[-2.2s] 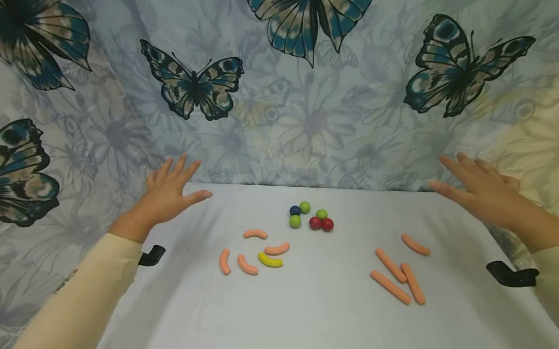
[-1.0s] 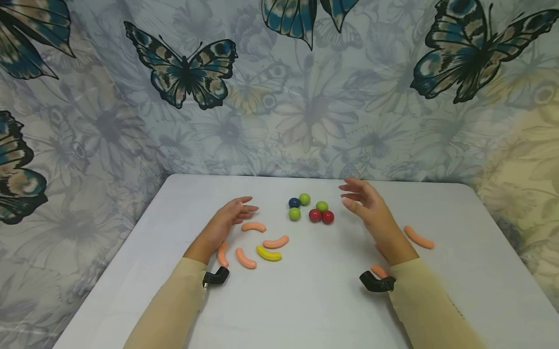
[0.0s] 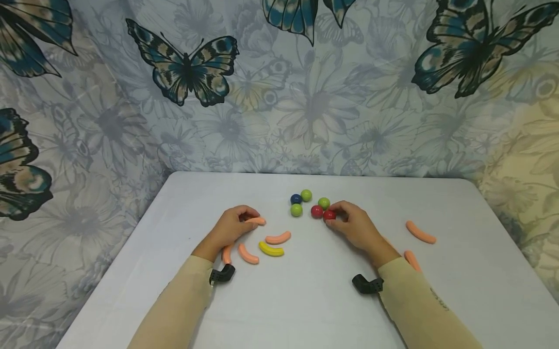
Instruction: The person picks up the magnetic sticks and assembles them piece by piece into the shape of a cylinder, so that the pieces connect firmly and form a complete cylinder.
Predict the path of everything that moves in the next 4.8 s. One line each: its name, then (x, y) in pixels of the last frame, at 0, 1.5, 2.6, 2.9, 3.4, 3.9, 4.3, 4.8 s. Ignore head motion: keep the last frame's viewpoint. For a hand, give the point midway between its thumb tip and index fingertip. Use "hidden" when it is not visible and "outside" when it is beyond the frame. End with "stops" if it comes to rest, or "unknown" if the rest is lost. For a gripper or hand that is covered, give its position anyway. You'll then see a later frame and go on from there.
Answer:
red magnetic ball: (329, 216) (332, 250) (331, 254) (332, 254) (335, 256) (334, 261) (338, 263) (341, 264)
curved pink magnetic stick: (256, 221) (310, 260) (313, 254) (312, 251) (322, 242) (321, 240) (325, 240) (328, 241)
left hand: (266, 220) (322, 262) (317, 246) (311, 232) (285, 207) (278, 195) (291, 190) (302, 201)
right hand: (337, 216) (338, 252) (333, 256) (335, 255) (337, 258) (334, 244) stops

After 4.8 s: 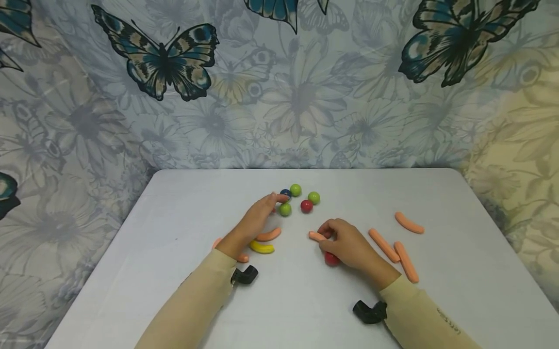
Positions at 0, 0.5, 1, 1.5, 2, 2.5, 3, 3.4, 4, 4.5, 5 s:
green magnetic ball: (285, 208) (282, 216) (292, 221) (304, 228) stops
curved pink magnetic stick: (270, 236) (270, 236) (270, 236) (270, 236) (270, 236) (270, 236) (270, 236) (270, 236) (270, 231) (271, 224) (274, 221)
left hand: (291, 197) (294, 215) (302, 222) (312, 230) (314, 228) (295, 205) (284, 198) (280, 201) (279, 232) (280, 217) (283, 224)

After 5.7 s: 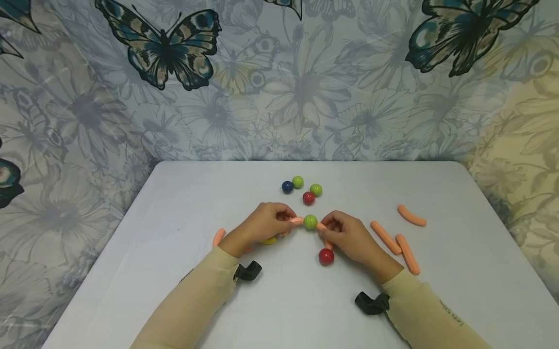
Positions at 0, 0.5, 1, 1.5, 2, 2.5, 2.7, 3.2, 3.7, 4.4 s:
red magnetic ball: (326, 256) (324, 266) (323, 268) (320, 271) (321, 270) (318, 269) (315, 269) (314, 271) (311, 275) (311, 274)
curved pink magnetic stick: (325, 234) (336, 257) (336, 260) (338, 267) (340, 265) (337, 264) (334, 265) (334, 265) (332, 270) (333, 270)
green magnetic ball: (311, 222) (330, 231) (333, 232) (334, 235) (335, 239) (337, 243) (336, 243) (335, 245) stops
curved pink magnetic stick: (295, 221) (311, 222) (315, 222) (329, 225) (328, 224) (326, 222) (325, 221) (324, 222) stops
dark blue magnetic ball: (287, 187) (287, 187) (287, 187) (288, 187) (282, 194) (289, 212) (291, 214) (301, 221) (305, 225) (306, 225)
left hand: (302, 225) (293, 207) (278, 181) (295, 181) (295, 194) (299, 214) (305, 215) (314, 223) (314, 222) (281, 186)
right hand: (329, 230) (340, 233) (334, 226) (338, 230) (336, 227) (335, 225) (335, 226) (333, 227) stops

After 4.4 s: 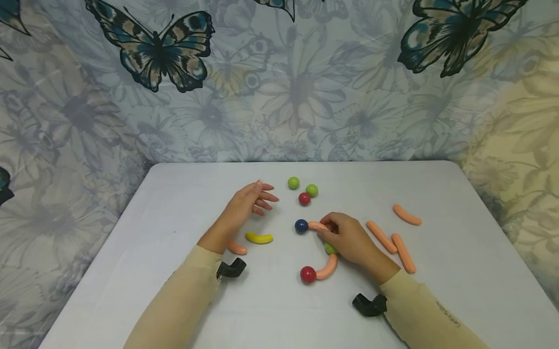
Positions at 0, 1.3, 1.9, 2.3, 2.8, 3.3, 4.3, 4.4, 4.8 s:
dark blue magnetic ball: (301, 226) (301, 224) (301, 225) (301, 225) (301, 225) (302, 226) (305, 222) (307, 220) (311, 220)
curved yellow magnetic stick: (259, 238) (262, 229) (257, 229) (260, 229) (272, 231) (284, 236) (292, 229) (293, 227) (294, 224)
left hand: (276, 187) (270, 215) (271, 223) (272, 219) (284, 225) (295, 231) (295, 231) (300, 237) (320, 270)

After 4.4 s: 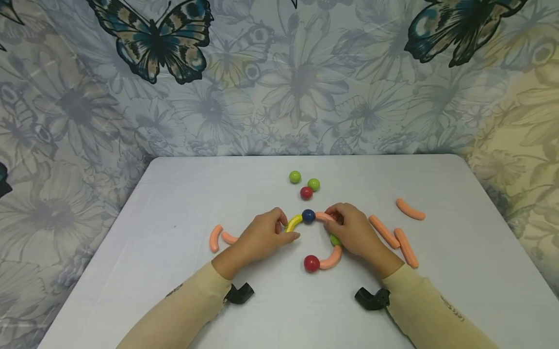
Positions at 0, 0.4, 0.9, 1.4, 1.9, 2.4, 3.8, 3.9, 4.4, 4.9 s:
red magnetic ball: (311, 263) (310, 262) (289, 247) (288, 230) (291, 231) (294, 232) (281, 231) stops
curved pink magnetic stick: (333, 260) (332, 262) (309, 259) (292, 253) (293, 256) (294, 258) (285, 256) stops
green magnetic ball: (335, 239) (336, 241) (329, 249) (312, 261) (312, 264) (310, 269) (301, 264) stops
curved pink magnetic stick: (325, 217) (328, 218) (333, 224) (331, 255) (332, 259) (329, 262) (317, 257) (317, 257) (320, 253) (321, 253)
dark blue magnetic ball: (308, 216) (313, 215) (323, 215) hidden hidden hidden (317, 231) stops
curved yellow magnetic stick: (293, 223) (295, 220) (305, 208) (320, 216) (317, 223) (313, 226) (300, 224) stops
left hand: (301, 233) (321, 267) (301, 250) (294, 233) (301, 234) (303, 235) (295, 234) (295, 235) (295, 238) (295, 231)
right hand: (333, 219) (340, 224) (330, 216) (331, 222) (327, 226) (320, 228) (314, 235) (314, 235) (324, 225) (377, 209)

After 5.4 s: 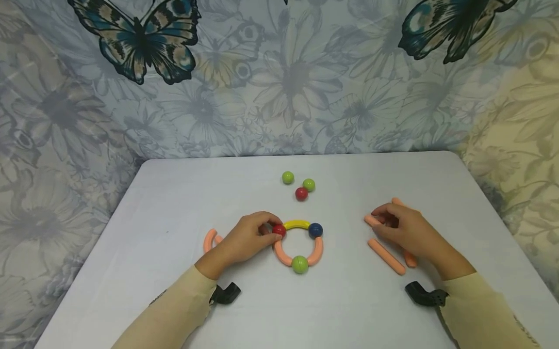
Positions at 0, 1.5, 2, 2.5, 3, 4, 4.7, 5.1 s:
straight pink magnetic stick: (375, 224) (296, 201) (284, 206) (279, 208) stops
straight pink magnetic stick: (386, 257) (386, 257) (386, 257) (386, 257) (386, 257) (386, 257) (382, 263) (370, 245)
left hand: (289, 232) (286, 222) (282, 223) (286, 224) stops
right hand: (380, 223) (304, 198) (293, 203) (287, 205) (293, 201) (383, 227) (376, 248) (374, 236)

